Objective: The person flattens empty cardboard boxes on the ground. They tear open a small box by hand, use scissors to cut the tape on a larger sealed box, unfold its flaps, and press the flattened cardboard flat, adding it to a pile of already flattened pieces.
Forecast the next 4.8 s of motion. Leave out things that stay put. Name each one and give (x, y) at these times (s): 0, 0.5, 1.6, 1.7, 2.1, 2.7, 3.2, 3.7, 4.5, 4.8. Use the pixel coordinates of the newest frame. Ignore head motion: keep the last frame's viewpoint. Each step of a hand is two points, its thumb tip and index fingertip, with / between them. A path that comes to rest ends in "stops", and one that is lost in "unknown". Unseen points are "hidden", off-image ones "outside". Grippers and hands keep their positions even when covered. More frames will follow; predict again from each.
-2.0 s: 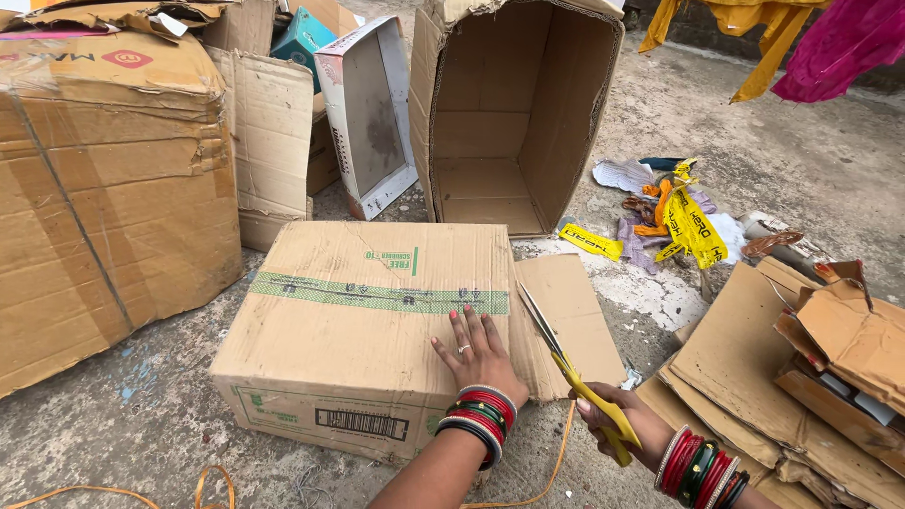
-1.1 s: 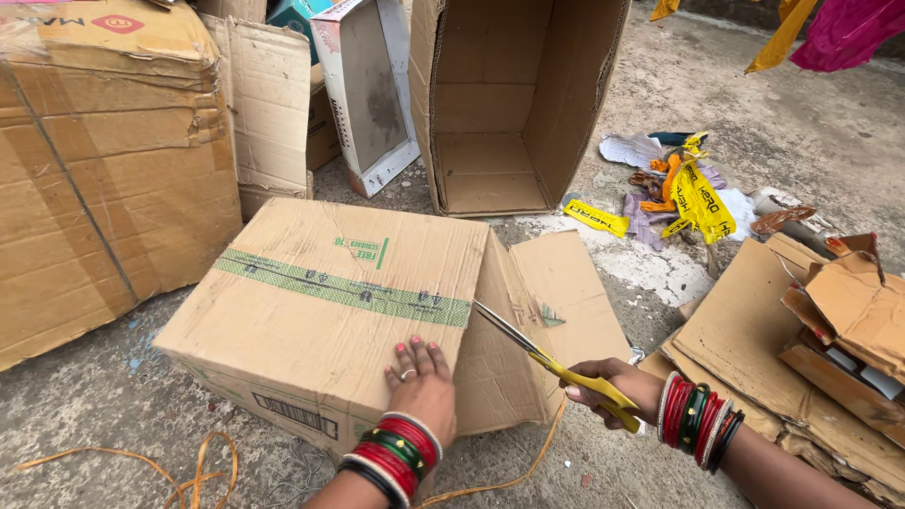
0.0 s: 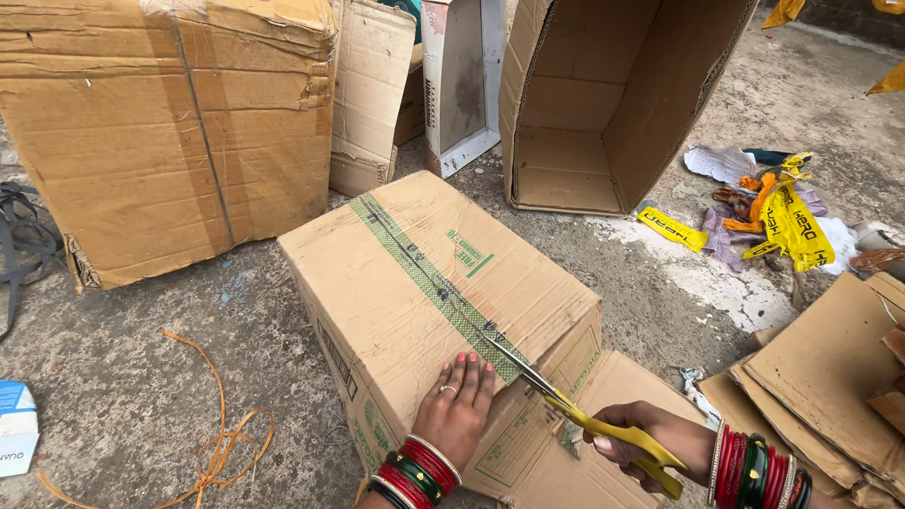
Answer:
cardboard box with green tape: (445, 332) (461, 338) (462, 339) (465, 341) (466, 341) (465, 340) (464, 338) (470, 336) stops
yellow-handled scissors: (566, 406) (563, 422) (548, 422) (549, 418) (548, 413) (540, 395) (537, 384) (533, 359) (539, 352) (543, 354)
left hand: (476, 399)/(483, 362) (484, 411)/(494, 380) (488, 413)/(498, 385) (490, 414)/(500, 385) (491, 414)/(502, 388) (486, 413)/(500, 384) (476, 411)/(497, 381) (481, 409)/(503, 376) (476, 414)/(499, 387) (484, 412)/(504, 388)
right hand: (598, 439)/(591, 435) (585, 454)/(582, 473) (560, 454)/(561, 471) (563, 441)/(560, 467) (554, 437)/(575, 463) (539, 401)/(561, 429) (543, 397)/(561, 422) (522, 365)/(551, 391) (555, 353)/(567, 389) (557, 354)/(571, 391)

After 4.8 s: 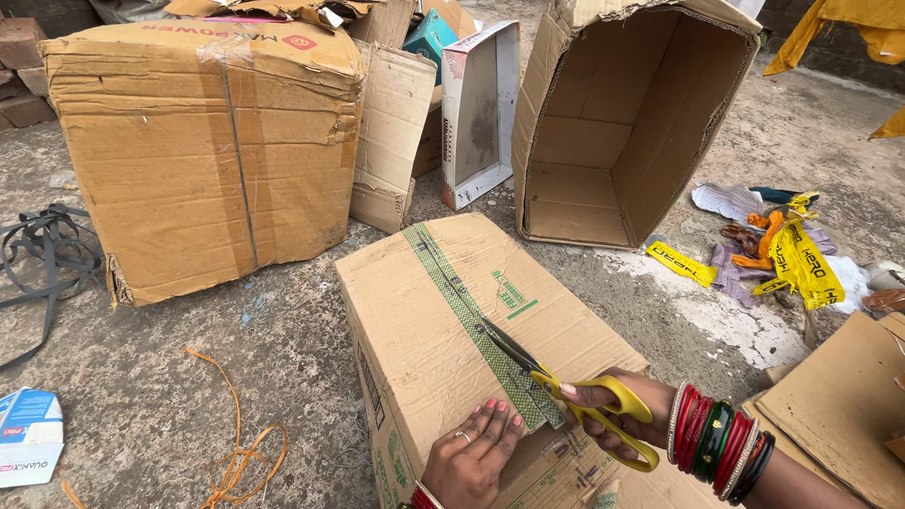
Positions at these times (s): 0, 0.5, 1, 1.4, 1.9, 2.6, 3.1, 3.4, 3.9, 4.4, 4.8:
cardboard box with green tape: (484, 361) (483, 358) (485, 358) (483, 351) (482, 347) (485, 347) (487, 349) (485, 349) (511, 363) (518, 358) (507, 352)
yellow-handled scissors: (552, 383) (541, 377) (527, 378) (525, 372) (529, 359) (521, 365) (522, 375) (522, 359) (518, 312) (557, 325) (644, 299)
left hand: (492, 441)/(513, 417) (490, 434)/(510, 412) (498, 452)/(513, 421) (491, 434)/(505, 414) (486, 427)/(499, 407) (504, 432)/(513, 413) (500, 444)/(509, 429) (492, 434)/(502, 417) (538, 466)/(553, 451) (432, 434)/(440, 411) (268, 357)/(239, 345)
right hand: (566, 383)/(580, 422) (550, 368)/(559, 410) (522, 383)/(552, 411) (534, 371)/(543, 403) (544, 348)/(547, 394) (525, 357)/(541, 399) (527, 384)/(546, 414) (533, 354)/(546, 401) (525, 310)/(528, 343) (555, 330)/(556, 355) (630, 308)/(649, 303)

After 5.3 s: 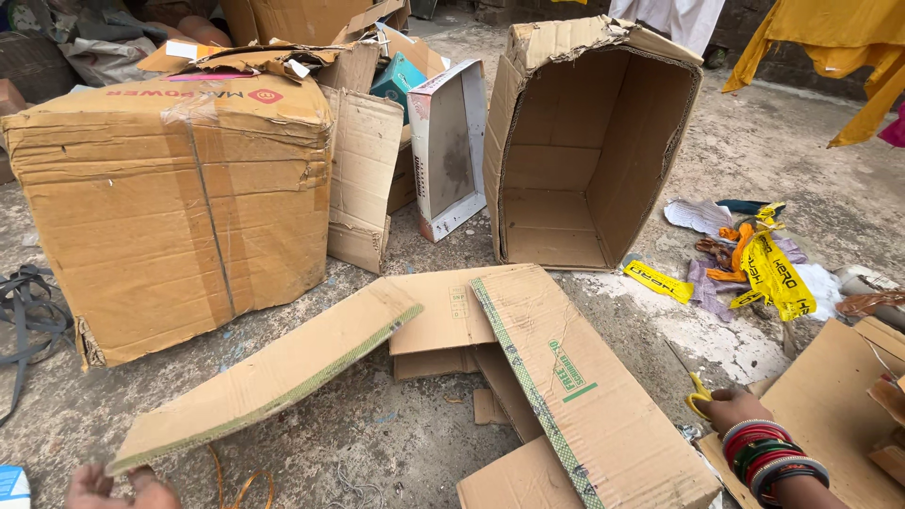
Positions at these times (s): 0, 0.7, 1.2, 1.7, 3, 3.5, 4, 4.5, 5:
cardboard box with green tape: (488, 389) (490, 419) (517, 429) (552, 368) (480, 335) (462, 324) (498, 301) (445, 270) (403, 183)
yellow-handled scissors: (696, 385) outside outside outside hidden hidden hidden hidden hidden
left hand: (135, 440)/(96, 440) (529, 484)/(508, 462) (614, 427)/(608, 434) (559, 220)/(560, 231) (536, 238)/(543, 258) (504, 346)/(500, 308) (357, 221)/(373, 231) (429, 169)/(423, 169) (403, 78)/(404, 97)
right hand: (682, 392)/(705, 393) outside outside outside (578, 377)/(587, 317) (593, 310)/(604, 315) (762, 307)/(748, 305) (532, 223)/(532, 128) (485, 136)/(503, 131)

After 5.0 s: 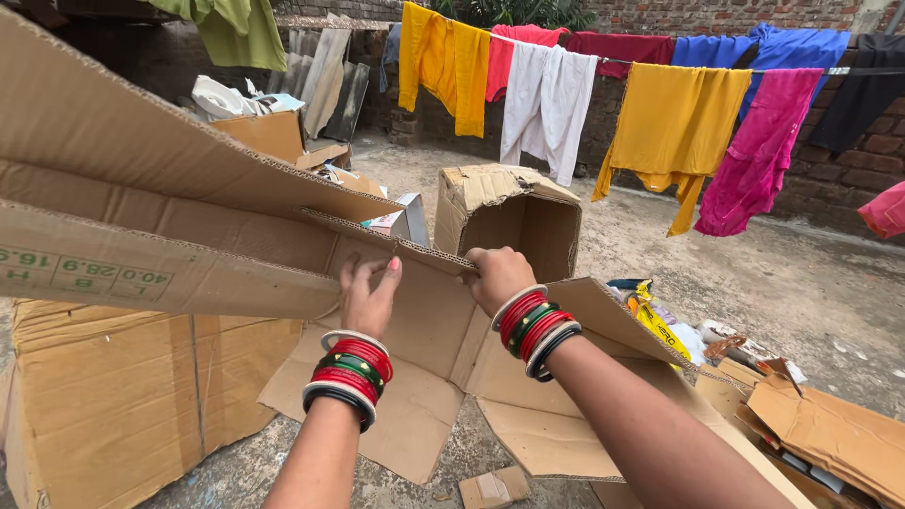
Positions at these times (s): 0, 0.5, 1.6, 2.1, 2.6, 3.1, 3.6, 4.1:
cardboard box with green tape: (396, 311) (359, 279) (407, 176) (441, 199) (504, 272) (517, 294) (478, 281) (473, 240)
left hand: (400, 241)/(390, 246) (211, 194)/(71, 185) (241, 46)/(278, 107) (314, 139)/(364, 168) (447, 275)/(414, 243) (465, 244)/(500, 205) (427, 196)/(432, 180) (427, 111)/(443, 55)
right hand: (454, 271)/(465, 265) (464, 209)/(473, 187) (472, 175)/(500, 97) (534, 247)/(544, 153) (591, 231)/(577, 196) (525, 268)/(525, 247) (562, 274)/(543, 175) (624, 161)/(605, 102)

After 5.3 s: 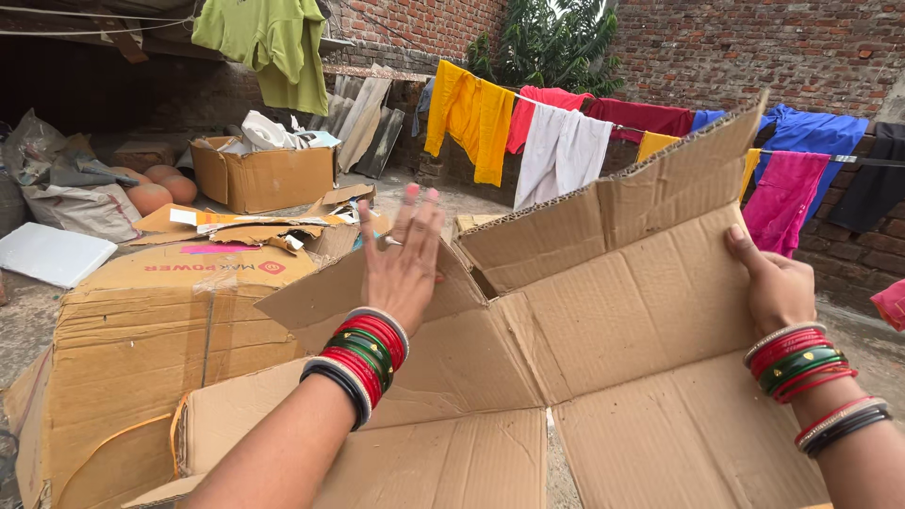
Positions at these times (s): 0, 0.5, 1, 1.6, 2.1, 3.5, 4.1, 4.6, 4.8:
cardboard box with green tape: (516, 361) outside outside outside outside outside outside outside outside
left hand: (441, 268)/(452, 207) (466, 497)/(467, 418) outside outside outside outside outside outside outside
right hand: (728, 228)/(728, 257) (622, 450)/(660, 476) outside outside outside outside outside outside outside

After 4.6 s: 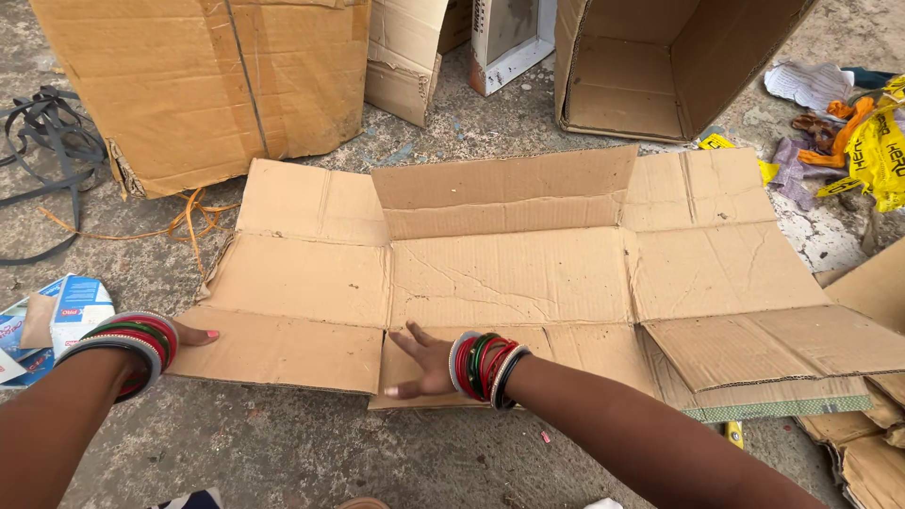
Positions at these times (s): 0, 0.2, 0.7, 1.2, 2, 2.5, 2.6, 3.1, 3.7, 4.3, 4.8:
cardboard box with green tape: (509, 283) (509, 280) (566, 266) (582, 290) (579, 290) (579, 296) (575, 295) (585, 298) (524, 238) (577, 80) (506, 232)
small scrap of grey string: hidden hidden hidden (404, 242) (421, 236) (354, 259) (287, 306) (285, 303) hidden hidden hidden
left hand: (245, 332)/(185, 345) (236, 329)/(199, 317) (445, 353)/(420, 292) (574, 375)/(540, 338) (449, 252)/(439, 216) (338, 260)/(343, 257) (256, 281)/(248, 278) (431, 307)/(406, 308) (387, 180)/(344, 148) (363, 39)/(337, 33) (346, 215)/(314, 223)
right hand: (386, 399)/(387, 323) (380, 331)/(388, 242) (421, 269)/(431, 214) (530, 261)/(545, 212) (535, 288)/(545, 229) (532, 287)/(540, 234) (531, 287)/(540, 233) (523, 298)/(544, 261) (676, 281)/(748, 266) (825, 74)/(874, 78) (594, 313)/(615, 276)

